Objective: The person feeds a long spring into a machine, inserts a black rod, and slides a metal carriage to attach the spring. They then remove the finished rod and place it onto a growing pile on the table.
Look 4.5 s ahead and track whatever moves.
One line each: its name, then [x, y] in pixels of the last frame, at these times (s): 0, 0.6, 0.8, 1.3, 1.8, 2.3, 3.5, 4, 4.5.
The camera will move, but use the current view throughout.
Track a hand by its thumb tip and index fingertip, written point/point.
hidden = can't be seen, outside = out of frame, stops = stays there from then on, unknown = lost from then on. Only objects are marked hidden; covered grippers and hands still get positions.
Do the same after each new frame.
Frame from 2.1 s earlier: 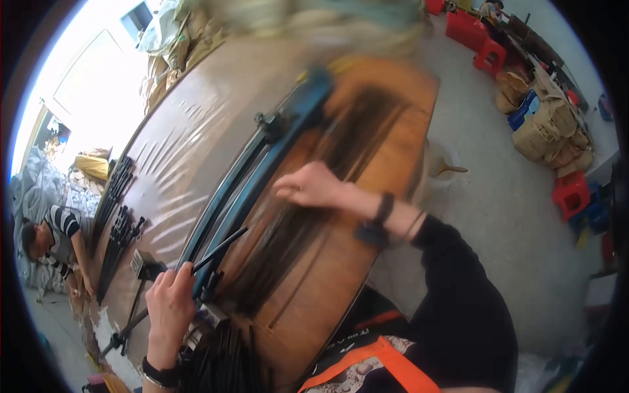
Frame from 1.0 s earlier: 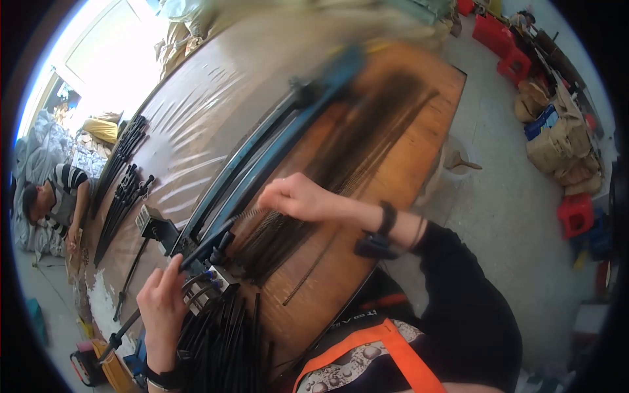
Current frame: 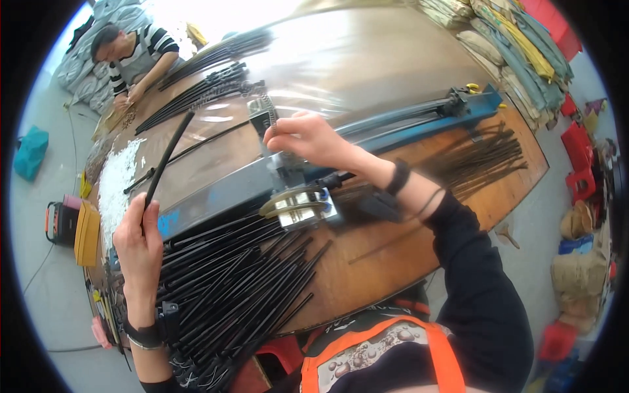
black rod with end fitting: [143, 218] [146, 235] [190, 204] [203, 189] [197, 196] [205, 198] hidden hidden hidden
black rod with end fitting: hidden hidden hidden hidden hidden hidden [205, 261] [242, 283] [273, 176]
long thin coil spring: [270, 113] [264, 130] [343, 128] [350, 129] [335, 128] hidden hidden hidden hidden
long thin coil spring: hidden hidden hidden hidden hidden hidden [384, 210] [393, 230] [407, 156]
sliding metal carriage: [453, 104] [453, 104] [453, 104] [453, 104] [453, 104] [313, 153] [448, 104] stops
left hand: [151, 207]/[147, 198] [159, 223]/[154, 214] [207, 199]/[203, 191] [254, 165]/[245, 169] [249, 166]/[241, 172] [250, 167]/[241, 172] [247, 259]/[257, 240] [278, 281]/[281, 269] [289, 187]/[303, 169]
right hand: [276, 143]/[271, 136] [282, 138]/[283, 137] [361, 121]/[357, 119] [379, 117]/[380, 117] [369, 155]/[359, 141] [353, 184]/[348, 172] [347, 228]/[345, 225] [359, 251]/[343, 242] [393, 172]/[398, 141]

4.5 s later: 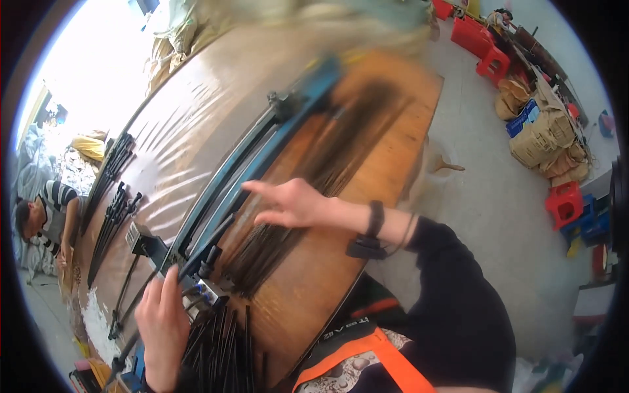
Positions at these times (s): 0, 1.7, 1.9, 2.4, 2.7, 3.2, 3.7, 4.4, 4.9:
black rod with end fitting: [162, 293] [134, 359] [138, 360] [151, 319] [150, 311] [154, 311] [155, 311] [133, 297] [129, 289]
long thin coil spring: [270, 187] [122, 251] [118, 252] [210, 206] [211, 198] [212, 199] hidden hidden hidden
sliding metal carriage: [283, 105] [283, 105] [283, 105] [283, 105] [283, 105] [283, 105] [194, 235] [279, 110] [279, 110]
left hand: [179, 292]/[178, 274] [126, 357]/[117, 350] [131, 359]/[125, 354] [156, 303]/[154, 300] [162, 281]/[160, 286] [167, 275]/[165, 282] [165, 278]/[162, 284] [135, 292]/[132, 292] [205, 338]/[200, 339]
right hand: [267, 209]/[253, 180] [154, 273]/[151, 269] [153, 277]/[153, 274] [216, 184]/[217, 183] [222, 177]/[227, 174] [227, 177]/[223, 176] [237, 246]/[223, 239] [275, 282]/[266, 282] [272, 277]/[259, 276]

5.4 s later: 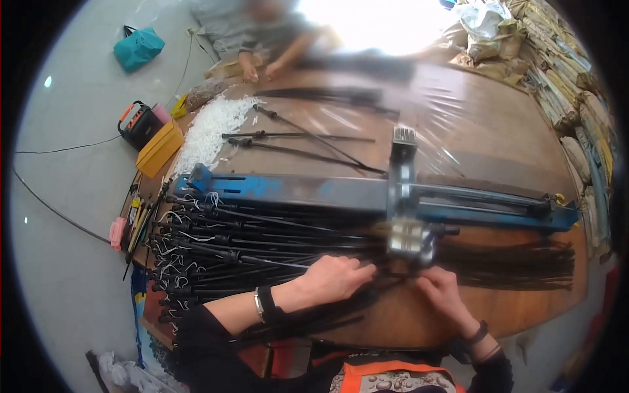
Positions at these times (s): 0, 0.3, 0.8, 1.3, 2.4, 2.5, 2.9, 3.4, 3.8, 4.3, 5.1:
black rod with end fitting: [295, 265] [321, 272] [402, 214] [415, 206] [404, 217] [404, 223] [339, 188] [264, 175] [268, 182] [290, 208] [330, 203]
long thin coil spring: [472, 279] [461, 284] [486, 250] [485, 244] [458, 241] [460, 247] [464, 223] [416, 112] [421, 157] [444, 187] [450, 202]
left hand: [366, 282]/[369, 269] [373, 286]/[380, 274] [410, 220]/[422, 213] [426, 209]/[442, 203] [369, 219]/[394, 208] [368, 219]/[395, 208] [343, 189]/[360, 173] [270, 179]/[274, 161] [280, 180]/[285, 164] [327, 213]/[328, 199] [339, 203]/[360, 184]
right hand: [416, 282]/[415, 278] [416, 288]/[418, 274] [480, 246]/[496, 226] [492, 233]/[499, 219] [437, 244]/[444, 232] [449, 249]/[455, 236] [462, 230]/[464, 220] [408, 157]/[400, 157] [430, 169]/[433, 153] [414, 195]/[419, 197] [425, 196]/[421, 180]

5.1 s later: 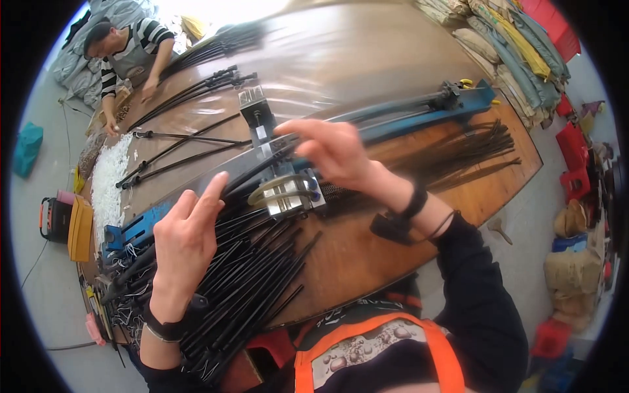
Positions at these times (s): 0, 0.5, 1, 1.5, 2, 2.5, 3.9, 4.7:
black rod with end fitting: [197, 211] [133, 216] [140, 221] [182, 189] [181, 193] [192, 187] hidden hidden
black rod with end fitting: hidden hidden hidden hidden hidden hidden [213, 256] [274, 188]
long thin coil spring: [329, 138] [237, 109] [256, 123] [343, 123] [342, 126] hidden hidden hidden
long thin coil spring: hidden hidden hidden hidden hidden hidden [394, 196] [415, 154]
sliding metal carriage: [445, 99] [445, 99] [445, 99] [445, 99] [445, 99] [298, 141] [445, 100] [445, 100]
black valve lever: [322, 174] [322, 174] [322, 174] [322, 174] [322, 174] [332, 169] stops
left hand: [208, 204]/[214, 174] [138, 209]/[132, 187] [150, 214]/[146, 197] [239, 160]/[234, 159] [241, 163]/[235, 166] [241, 162]/[232, 166] [264, 242]/[260, 239] [285, 189]/[305, 163]
right hand: [296, 145]/[282, 131] [254, 144]/[252, 138] [274, 136]/[280, 132] [375, 112]/[379, 112] [374, 116]/[375, 115] [353, 169]/[342, 156] [345, 215]/[345, 217] [385, 172]/[392, 143]

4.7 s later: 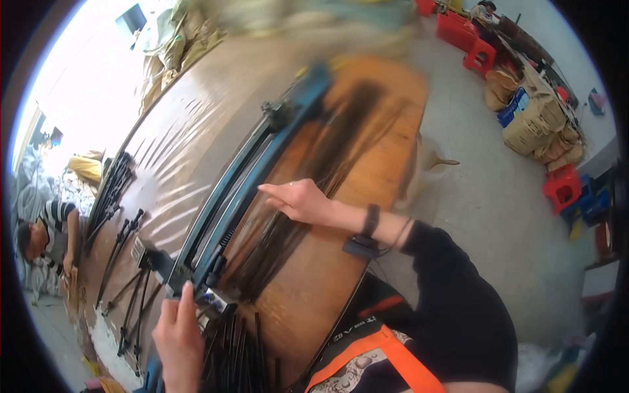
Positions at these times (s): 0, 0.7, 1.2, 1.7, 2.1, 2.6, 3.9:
black rod with end fitting: [182, 319] [181, 284] [185, 316] [185, 324] [194, 344] [140, 352] [151, 336]
long thin coil spring: [275, 196] [263, 205] [291, 202] [282, 214] [263, 263] [232, 228] [213, 206]
left hand: [191, 313]/[186, 289] [192, 286]/[194, 264] [191, 314]/[187, 292] [192, 322]/[188, 301] [194, 349]/[190, 329] [138, 342]/[127, 329] [167, 298]/[165, 298]
right hand: [263, 232]/[247, 207] [254, 227]/[238, 203] [326, 175]/[336, 141] [304, 232]/[291, 209] [238, 296]/[231, 283] [232, 229]/[225, 220] [224, 184]/[225, 181]

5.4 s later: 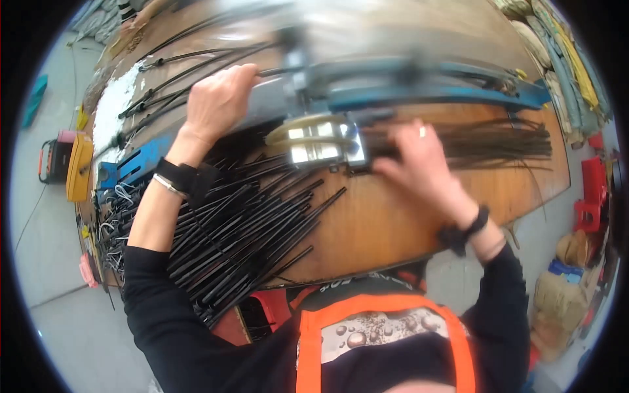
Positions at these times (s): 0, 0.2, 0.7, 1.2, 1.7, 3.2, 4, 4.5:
black rod with end fitting: [201, 91] [182, 100] hidden hidden hidden hidden hidden hidden
black rod with end fitting: hidden hidden [218, 190] [222, 188] [212, 193] [350, 78] [332, 77] [365, 47]
long thin coil spring: hidden hidden hidden hidden [412, 176] [477, 101] [462, 91] [467, 89]
left hand: [248, 79]/[242, 77] [213, 94]/[209, 90] [260, 176]/[265, 167] [281, 191]/[290, 181] [301, 197]/[305, 187] [345, 89]/[378, 71] [349, 86]/[365, 76] [374, 55]/[398, 41]
right hand: [388, 135]/[387, 122] [383, 180]/[376, 170] [373, 188]/[367, 178] [370, 178]/[363, 171] [370, 189]/[343, 167] [467, 92]/[474, 82] [460, 89]/[460, 81] [528, 136]/[534, 129]

